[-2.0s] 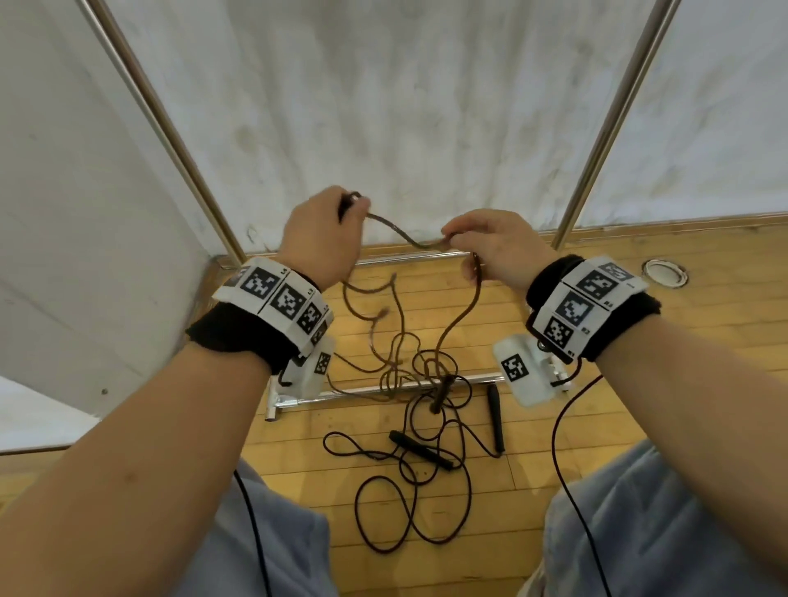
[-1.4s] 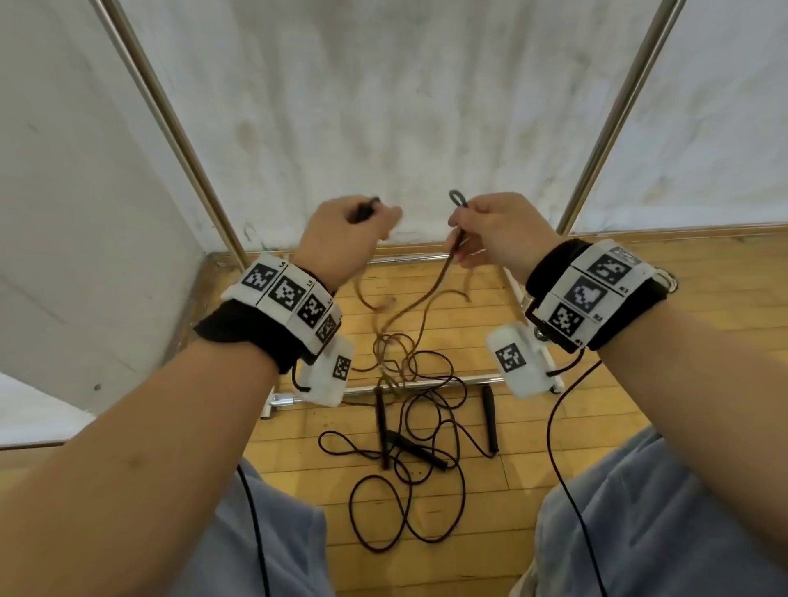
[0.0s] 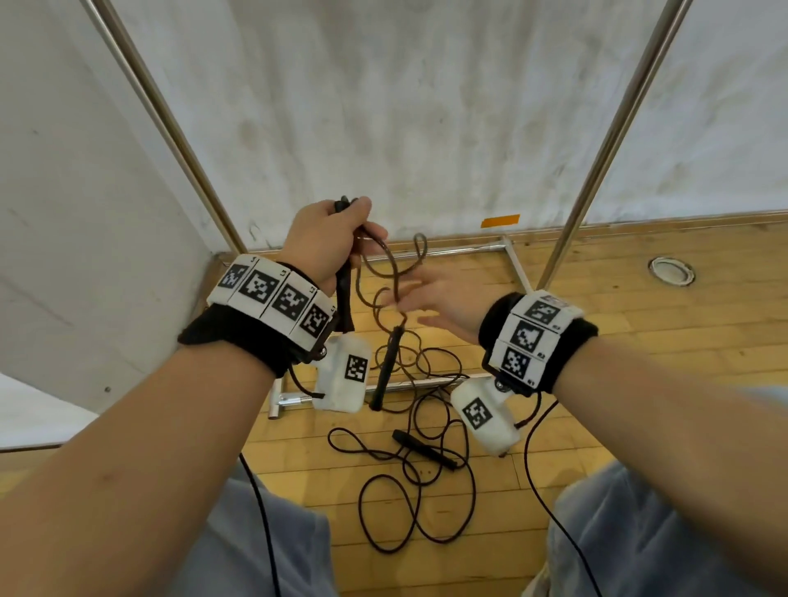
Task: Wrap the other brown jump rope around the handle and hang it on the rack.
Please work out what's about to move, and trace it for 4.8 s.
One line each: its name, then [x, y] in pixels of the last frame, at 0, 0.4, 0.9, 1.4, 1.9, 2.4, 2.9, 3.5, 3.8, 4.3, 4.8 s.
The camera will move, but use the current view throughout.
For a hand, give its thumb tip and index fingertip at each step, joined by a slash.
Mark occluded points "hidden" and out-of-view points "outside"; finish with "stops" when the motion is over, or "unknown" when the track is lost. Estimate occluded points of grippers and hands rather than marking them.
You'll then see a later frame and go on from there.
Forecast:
brown jump rope with black handles: [369, 265] [418, 283] [422, 264] [402, 243] [420, 215] [382, 162] [362, 171] [348, 187] [343, 187] [306, 169] [281, 171]
left hand: [363, 196]/[368, 212] [404, 249]/[403, 244] [432, 273]/[436, 269] [412, 257]/[406, 251] [407, 245]/[407, 231] [382, 189]/[388, 206] [373, 189]/[379, 198] [358, 198]/[376, 203] [351, 198]/[365, 206] [328, 191]/[338, 187] [305, 189]/[312, 184]
right hand: [394, 306]/[385, 288] [431, 227]/[426, 237] [450, 223]/[457, 251] [413, 212]/[438, 259] [463, 154]/[490, 186] [458, 165]/[449, 215] [441, 210]/[426, 239] [380, 281]/[389, 313] [373, 284]/[392, 322] [379, 288]/[397, 315] [371, 319]/[386, 342]

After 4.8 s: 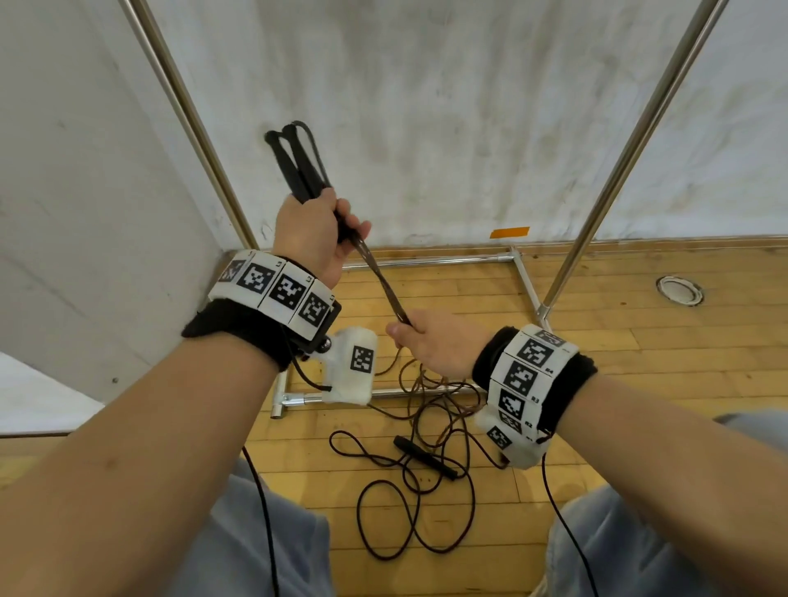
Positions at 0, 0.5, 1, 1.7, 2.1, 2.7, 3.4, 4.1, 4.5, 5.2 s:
brown jump rope with black handles: [304, 175] [354, 224] [435, 287] [385, 198] [387, 220] [405, 247] [418, 304] [420, 299] [445, 290] [410, 220]
left hand: [325, 193]/[333, 189] [347, 251]/[343, 244] [424, 310]/[418, 313] [388, 225]/[390, 219] [388, 239]/[384, 233] [395, 264]/[390, 266] [442, 314]/[421, 319] [386, 309]/[387, 299] [421, 305]/[427, 306] [402, 238]/[397, 219]
right hand: [384, 324]/[397, 347] [445, 241]/[455, 271] [473, 202]/[471, 229] [421, 259]/[427, 291] [403, 276]/[426, 308] [411, 275]/[448, 306] [420, 268]/[416, 303] [449, 241]/[451, 273] [468, 231]/[482, 268] [413, 265]/[420, 314]

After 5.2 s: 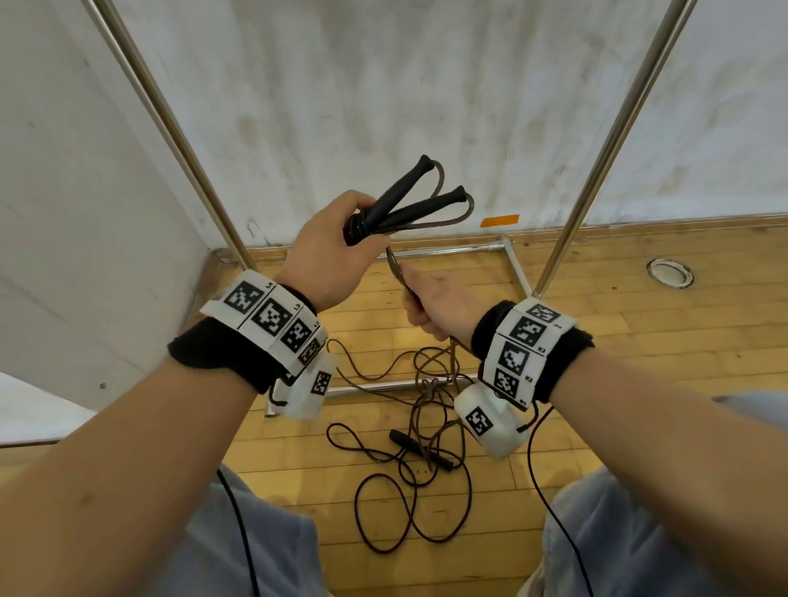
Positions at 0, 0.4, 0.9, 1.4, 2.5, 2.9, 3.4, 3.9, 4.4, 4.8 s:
brown jump rope with black handles: [392, 212] [389, 208] [351, 196] [371, 236] [428, 292] [422, 224] [404, 194] [373, 169] [375, 234] [402, 261]
left hand: [384, 230]/[379, 211] [385, 223]/[363, 223] [349, 210]/[338, 205] [361, 247]/[354, 242] [416, 298]/[416, 297] [414, 233]/[393, 218] [397, 204]/[386, 205] [367, 185]/[343, 174] [366, 251]/[354, 235] [411, 286]/[385, 263]
right hand: [397, 258]/[406, 307] [398, 284]/[399, 310] [402, 256]/[402, 297] [414, 229]/[423, 274] [447, 211]/[470, 248] [433, 231]/[430, 252] [393, 264]/[388, 280] [411, 229]/[430, 257] [406, 231]/[450, 269] [418, 244]/[419, 272]

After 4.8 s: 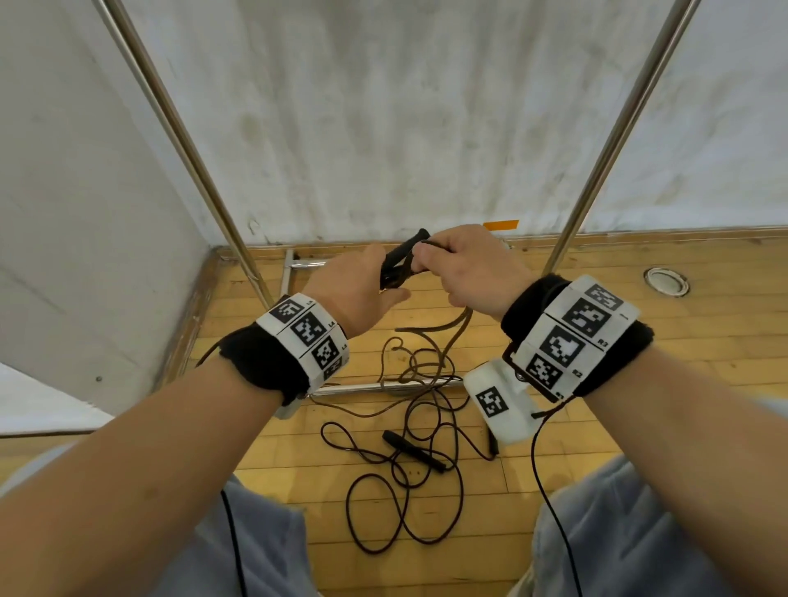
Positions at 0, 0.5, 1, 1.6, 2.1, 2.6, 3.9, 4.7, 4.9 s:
brown jump rope with black handles: [398, 261] [424, 283] [430, 278] [428, 243] [420, 210] [396, 171] [388, 228] [425, 289] [434, 296]
left hand: [407, 286]/[382, 263] [414, 290]/[406, 287] [413, 287]/[404, 290] [413, 256]/[403, 239] [407, 214]/[396, 214] [378, 181]/[372, 179] [382, 246]/[370, 222] [432, 303]/[404, 291] [433, 304]/[415, 298]
right hand: [414, 244]/[414, 272] [434, 225]/[463, 255] [442, 229]/[475, 264] [416, 258]/[425, 285] [419, 257]/[422, 264] [418, 241]/[404, 258] [418, 242]/[421, 274] [455, 211]/[462, 256] [458, 213]/[482, 254]

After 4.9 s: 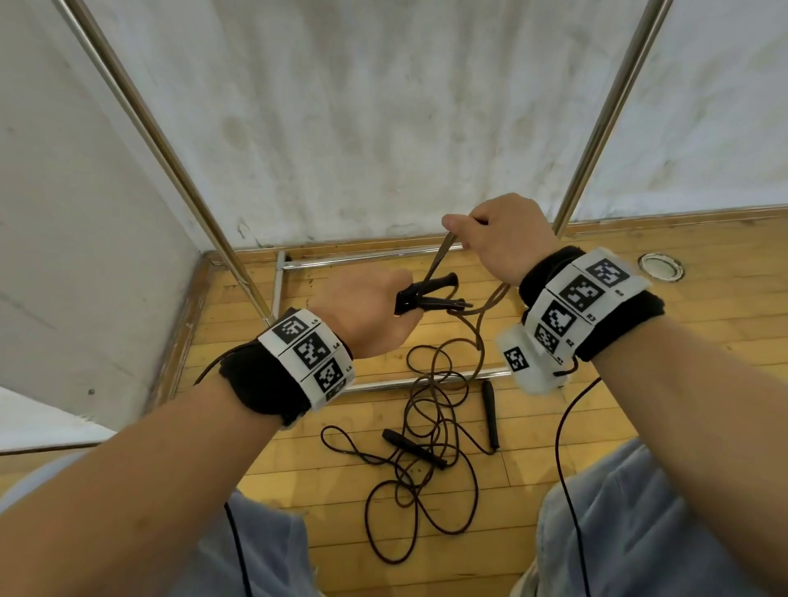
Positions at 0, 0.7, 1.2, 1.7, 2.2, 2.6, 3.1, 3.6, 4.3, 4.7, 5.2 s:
brown jump rope with black handles: [424, 294] [394, 205] [417, 191] [371, 161] [357, 195] [387, 175] [343, 159] [367, 239] [424, 298] [423, 246] [395, 206]
left hand: [423, 302]/[405, 297] [385, 213]/[373, 191] [409, 195]/[400, 199] [360, 166]/[352, 180] [355, 202]/[345, 192] [379, 186]/[378, 185] [344, 170]/[332, 168] [368, 256]/[352, 238] [423, 306]/[412, 303] [424, 266]/[413, 251] [397, 214]/[376, 201]
right hand: [443, 209]/[471, 249] [395, 239]/[403, 289] [440, 210]/[438, 211] [396, 240]/[382, 249] [397, 238]/[419, 277] [434, 214]/[435, 213] [389, 257]/[375, 275] [397, 240]/[424, 275] [436, 215]/[442, 249] [432, 239]/[423, 251] [392, 259]/[386, 259]

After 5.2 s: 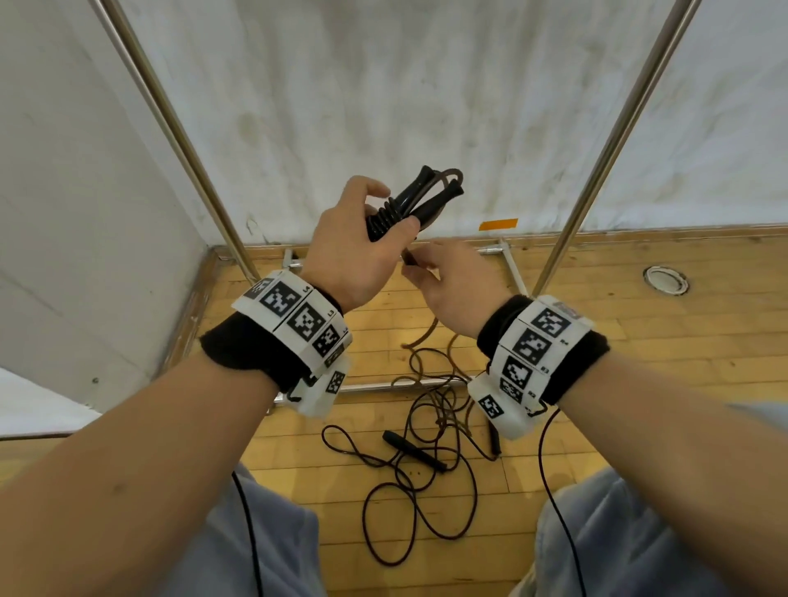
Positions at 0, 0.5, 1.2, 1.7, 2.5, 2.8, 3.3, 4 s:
brown jump rope with black handles: [412, 207] [436, 201] [388, 203] [372, 184] [347, 193] [367, 241] [431, 285] [441, 228]
left hand: [415, 215]/[393, 202] [431, 210]/[419, 205] [390, 215]/[374, 201] [380, 205]/[354, 183] [353, 209]/[336, 181] [364, 259]/[353, 241] [432, 296]/[415, 292] [446, 239]/[434, 210]
right hand: [406, 259]/[399, 259] [406, 241]/[401, 249] [409, 217]/[433, 260] [415, 228]/[419, 238] [402, 250]/[416, 288] [402, 247]/[427, 287] [460, 218]/[460, 245] [447, 236]/[441, 276]

